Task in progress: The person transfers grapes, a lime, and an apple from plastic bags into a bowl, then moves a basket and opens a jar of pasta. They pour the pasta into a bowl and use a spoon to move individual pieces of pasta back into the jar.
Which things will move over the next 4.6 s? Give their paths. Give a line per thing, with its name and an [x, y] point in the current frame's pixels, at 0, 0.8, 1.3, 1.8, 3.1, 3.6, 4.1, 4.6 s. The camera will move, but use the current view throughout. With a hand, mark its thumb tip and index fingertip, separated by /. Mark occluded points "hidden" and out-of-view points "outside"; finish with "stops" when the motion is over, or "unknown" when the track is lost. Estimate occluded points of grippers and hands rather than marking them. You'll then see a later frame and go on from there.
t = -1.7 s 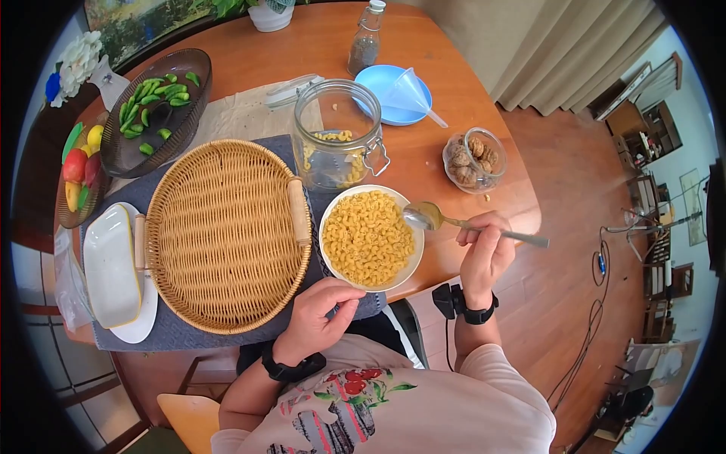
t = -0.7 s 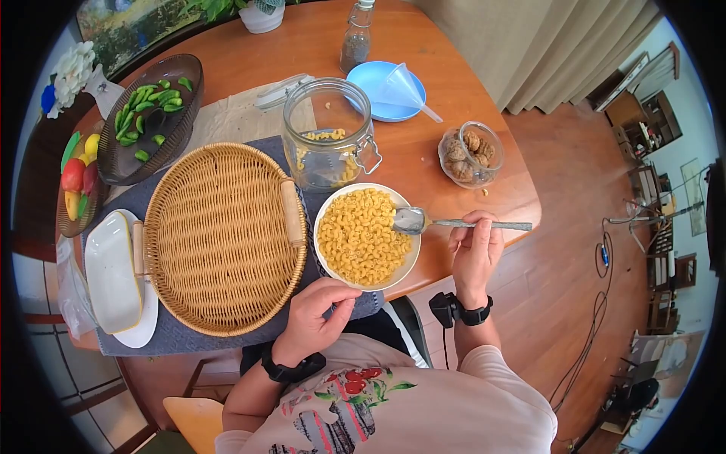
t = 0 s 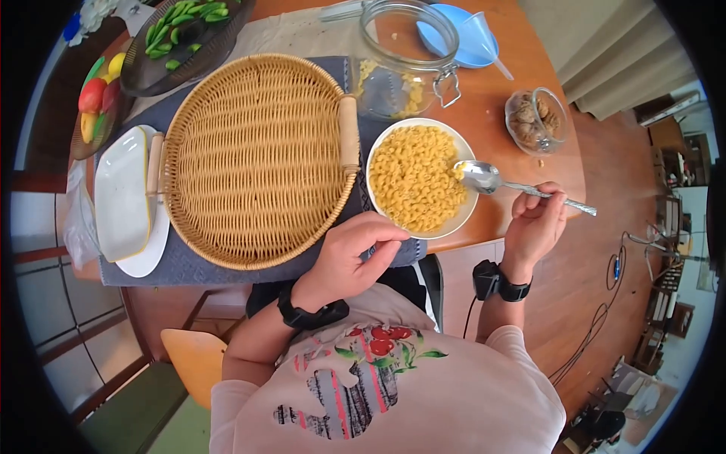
metal spoon: [517, 187] [517, 189] [529, 151] [534, 69] [514, 175] [517, 179] [515, 176] [537, 116]
spoonful of macaroni: [459, 173] [458, 179] [460, 130] [435, 26] hidden hidden hidden hidden
spoonful of macaroni: hidden hidden hidden hidden hidden [456, 160] [459, 160] [468, 76]
right hand: [563, 194]/[543, 188] [572, 194]/[549, 188] [593, 167]/[569, 156] [582, 117]/[555, 80] [551, 186]/[529, 174] [561, 189]/[540, 179] [562, 187]/[543, 179] [588, 153]/[568, 131]

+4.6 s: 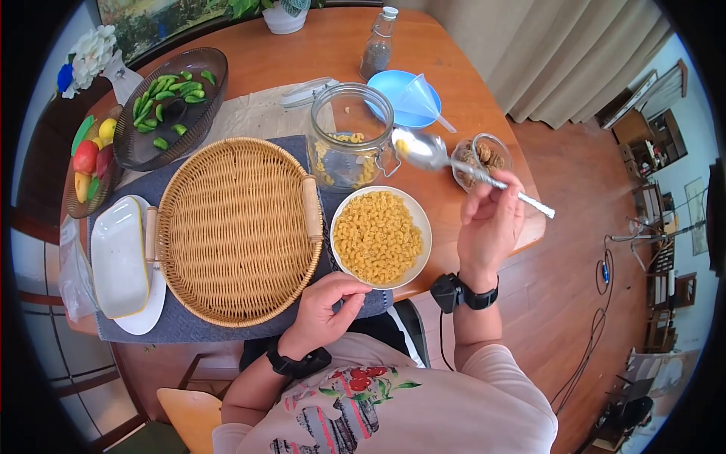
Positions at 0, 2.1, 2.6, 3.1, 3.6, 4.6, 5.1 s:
metal spoon: [465, 168] [471, 203] [446, 145] [464, 215] [470, 228] [482, 229] [459, 230]
right hand: [516, 189]/[495, 174] [522, 205]/[500, 199] [486, 175]/[463, 149] [507, 217]/[484, 210] [494, 222]/[469, 220] [517, 233]/[497, 227] [495, 232]/[476, 227]

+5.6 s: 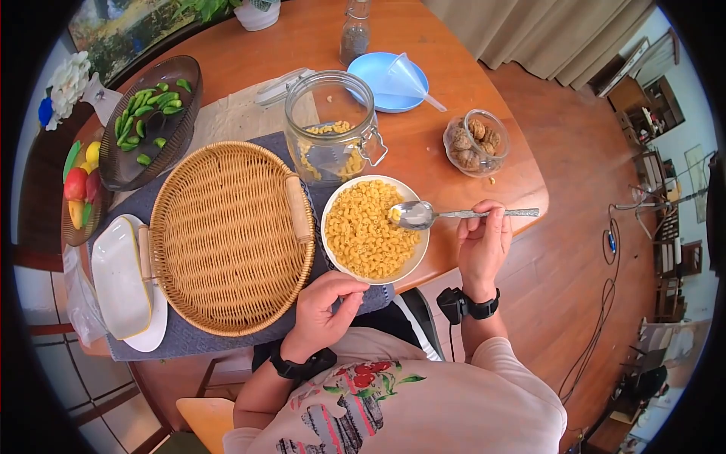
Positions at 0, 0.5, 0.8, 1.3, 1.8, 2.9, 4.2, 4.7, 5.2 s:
metal spoon: [455, 215] [461, 136] [433, 121] [460, 196] [441, 201] [430, 117] [446, 202] [454, 202] [452, 204]
spoonful of macaroni: [395, 215] [381, 119] hidden hidden hidden hidden hidden hidden hidden
right hand: [500, 208]/[479, 209] [526, 145]/[496, 136] [489, 148]/[459, 127] [505, 197]/[481, 191] [482, 203]/[459, 198] [495, 143]/[465, 124] [489, 198]/[467, 197] [503, 198]/[481, 196] [502, 198]/[482, 198]

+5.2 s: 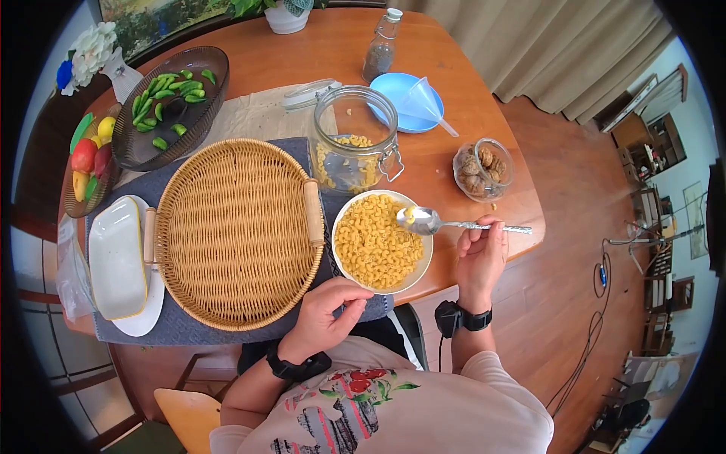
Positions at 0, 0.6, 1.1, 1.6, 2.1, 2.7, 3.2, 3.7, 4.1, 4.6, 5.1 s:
metal spoon: [457, 225] [459, 149] [460, 198] [454, 218] [450, 222] [463, 219] [445, 152] [459, 217] [448, 223] [449, 223] [454, 224]
spoonful of macaroni: [408, 213] [400, 112] hidden hidden hidden hidden hidden hidden hidden hidden hidden
right hand: [504, 223]/[485, 222] [508, 180]/[487, 156] [520, 211]/[494, 196] [494, 219]/[473, 214] [491, 218]/[469, 218] [515, 217]/[494, 215] [488, 188]/[468, 160] [502, 216]/[480, 214] [488, 218]/[467, 218] [489, 217]/[468, 218] [501, 221]/[480, 220]

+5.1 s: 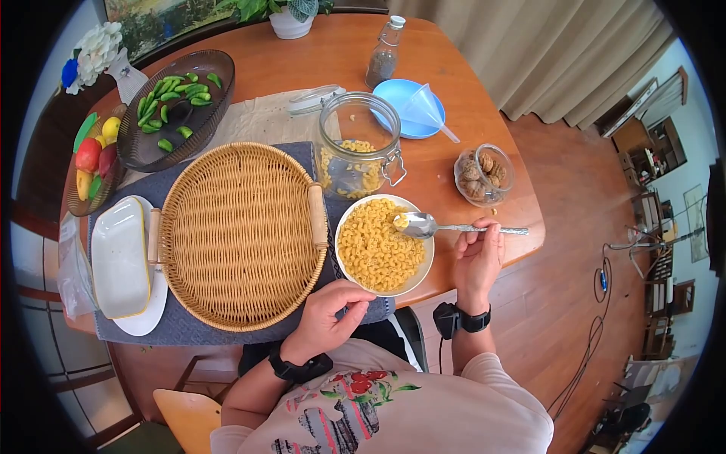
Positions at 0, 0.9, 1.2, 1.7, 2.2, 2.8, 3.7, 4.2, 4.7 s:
metal spoon: [455, 228] [459, 229] [464, 153] [465, 215] [459, 226] [450, 224] [442, 227] [444, 227] [458, 227]
spoonful of macaroni: [402, 221] [404, 225] [401, 124] hidden hidden hidden hidden hidden hidden
right hand: [500, 225]/[481, 224] [506, 222]/[486, 222] [519, 180]/[496, 162] [530, 218]/[502, 208] [501, 222]/[480, 219] [492, 220]/[473, 219] [484, 222]/[464, 223] [486, 222]/[466, 223] [505, 221]/[485, 221]

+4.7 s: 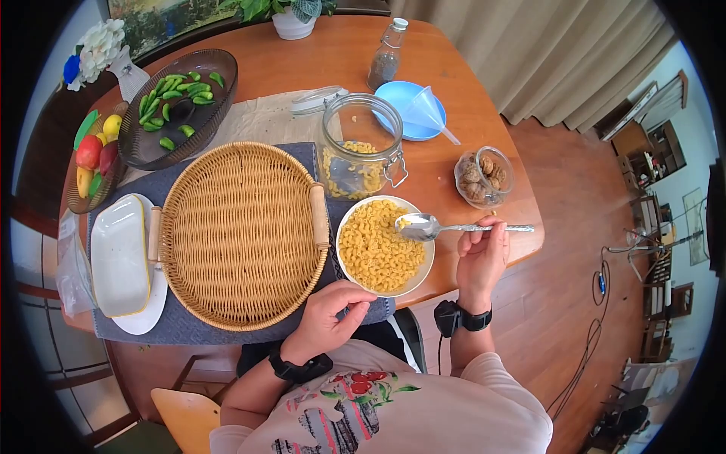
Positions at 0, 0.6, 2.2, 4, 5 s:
metal spoon: [458, 228] [458, 164] [452, 246] [457, 231] [461, 232]
right hand: [505, 223]/[486, 223] [506, 200]/[484, 176] [495, 256]/[472, 246] [498, 232]/[478, 228] [497, 241]/[479, 235]

